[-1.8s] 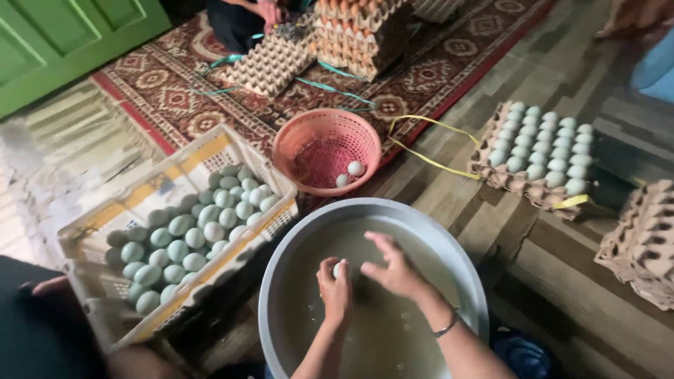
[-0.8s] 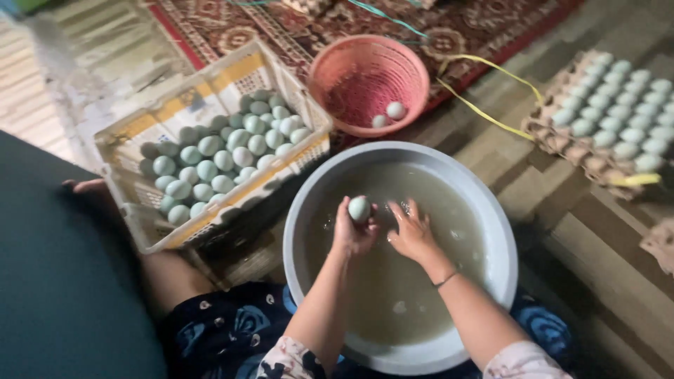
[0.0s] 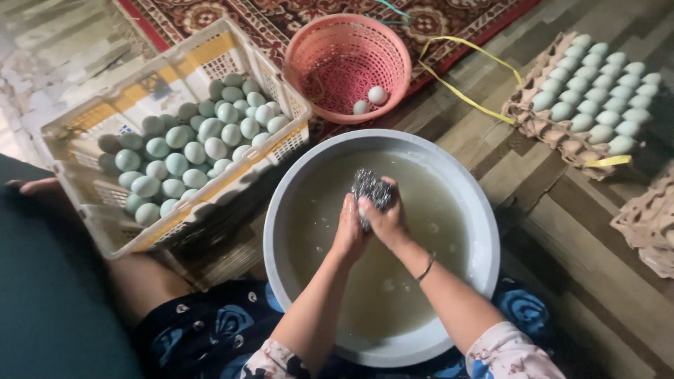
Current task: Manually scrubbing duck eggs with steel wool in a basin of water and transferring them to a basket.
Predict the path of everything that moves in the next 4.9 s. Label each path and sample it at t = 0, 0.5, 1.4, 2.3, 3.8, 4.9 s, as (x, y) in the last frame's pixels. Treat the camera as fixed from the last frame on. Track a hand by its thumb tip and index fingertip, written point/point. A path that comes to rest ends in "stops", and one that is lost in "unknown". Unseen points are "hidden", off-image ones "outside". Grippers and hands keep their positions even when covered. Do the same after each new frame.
steel wool scrubber: (373, 191) (367, 199) (370, 192) (373, 188) (375, 181) (393, 187)
left hand: (373, 224)/(364, 199) (353, 196)/(359, 203) (373, 220)/(364, 196) (358, 193)/(371, 203) (366, 191)/(370, 201) (389, 225)/(393, 213)
right hand: (364, 199)/(383, 180) (355, 211)/(375, 184) (362, 204)/(377, 180) (366, 193)/(378, 183) (366, 191)/(386, 169) (394, 202)/(398, 174)

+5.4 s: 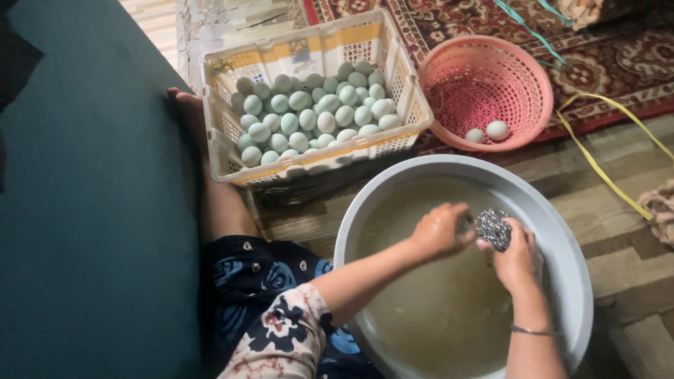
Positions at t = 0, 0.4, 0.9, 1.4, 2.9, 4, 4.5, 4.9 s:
steel wool scrubber: (492, 228) (498, 230) (495, 230) (484, 237) (482, 230) (473, 223) (485, 218) (453, 228)
left hand: (474, 236)/(470, 222) (354, 116)/(344, 95) (319, 141)/(322, 122) (408, 196)/(411, 197) (440, 260)/(439, 273) (459, 220)/(465, 225) (454, 222)/(459, 231) (451, 221)/(454, 230)
right hand: (480, 242)/(504, 220) (486, 244)/(508, 221) (481, 242)/(502, 221) (469, 251)/(491, 225) (469, 246)/(490, 216) (458, 225)/(482, 217) (468, 217)/(478, 214) (436, 238)/(467, 217)

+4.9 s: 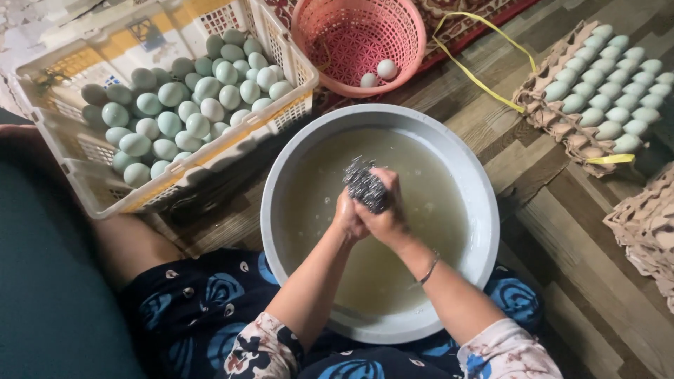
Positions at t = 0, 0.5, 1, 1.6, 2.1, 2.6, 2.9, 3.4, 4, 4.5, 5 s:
steel wool scrubber: (365, 184) (395, 162) (379, 172) (377, 171) (384, 170) (395, 158) (397, 164) (374, 176) (393, 159) (373, 174) (395, 158)
right hand: (355, 200)/(374, 170) (383, 168)/(401, 157) (366, 183)/(389, 158) (365, 188)/(386, 157) (372, 179)/(395, 156) (381, 167)/(396, 153) (394, 178)/(406, 149) (360, 190)/(386, 164) (382, 167)/(401, 156) (360, 186)/(385, 160) (378, 164)/(384, 164)

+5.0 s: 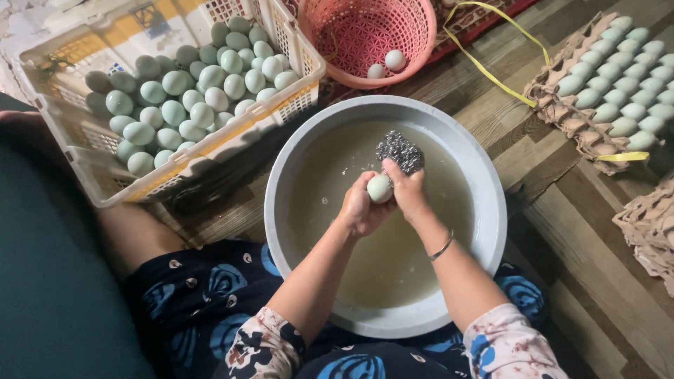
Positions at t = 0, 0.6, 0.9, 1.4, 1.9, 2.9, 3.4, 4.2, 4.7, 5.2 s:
steel wool scrubber: (400, 153) (393, 156) (385, 160) (397, 156) (398, 153) (378, 167) (393, 160) (379, 165) (393, 159) (381, 166)
right hand: (383, 158)/(389, 159) (379, 163)/(387, 157) (373, 171)/(393, 146) (386, 166)/(397, 151) (383, 168)/(412, 139) (367, 177)/(391, 156) (382, 164)/(398, 154) (369, 177)/(387, 157) (383, 169)/(398, 157) (371, 177)/(392, 156)

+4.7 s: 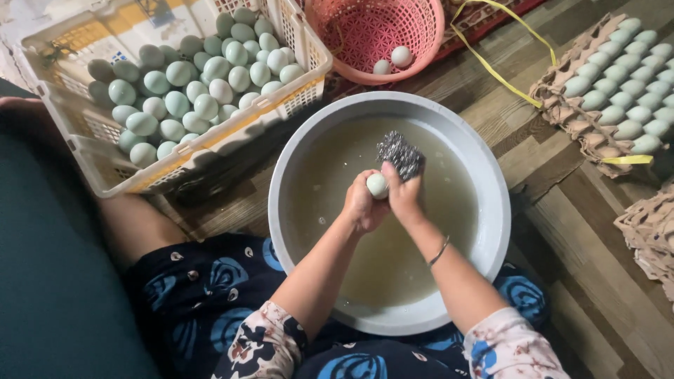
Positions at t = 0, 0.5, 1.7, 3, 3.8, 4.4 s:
steel wool scrubber: (400, 155) (388, 162) (407, 149) (398, 154) (405, 154) (408, 150)
right hand: (390, 164)/(405, 154) (378, 173)/(399, 152) (394, 151)/(401, 150) (386, 163)/(411, 146) (392, 161)/(410, 154) (397, 153)/(407, 151)

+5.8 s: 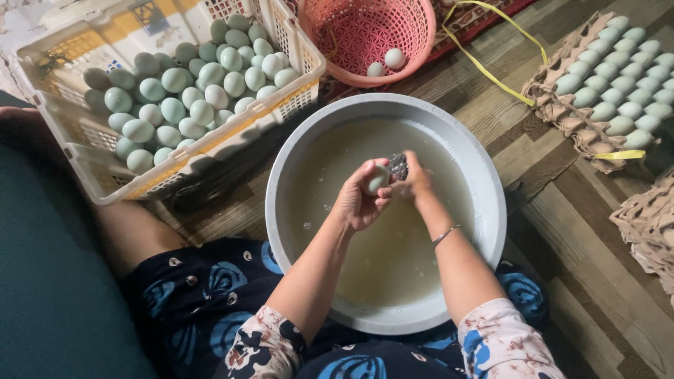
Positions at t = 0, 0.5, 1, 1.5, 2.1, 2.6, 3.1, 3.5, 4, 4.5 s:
steel wool scrubber: (397, 166) (428, 147) (388, 161) (399, 149) (380, 163) (399, 149) (390, 155) (403, 151) (400, 160) (377, 165)
left hand: (373, 163)/(385, 161) (364, 159)/(384, 159) (369, 168)/(381, 174) (372, 170)/(382, 174) (364, 165)/(377, 170) (369, 170)/(380, 174) (373, 170)/(376, 176) (381, 178)/(379, 171) (391, 171)/(383, 169) (363, 162)/(377, 167)
right hand: (380, 184)/(401, 148) (415, 150)/(414, 148) (374, 170)/(400, 150) (388, 155)/(404, 146) (365, 177)/(392, 147) (385, 160)/(404, 147) (377, 166)/(397, 144) (389, 163)/(417, 137) (390, 171)/(406, 150) (364, 178)/(387, 153)

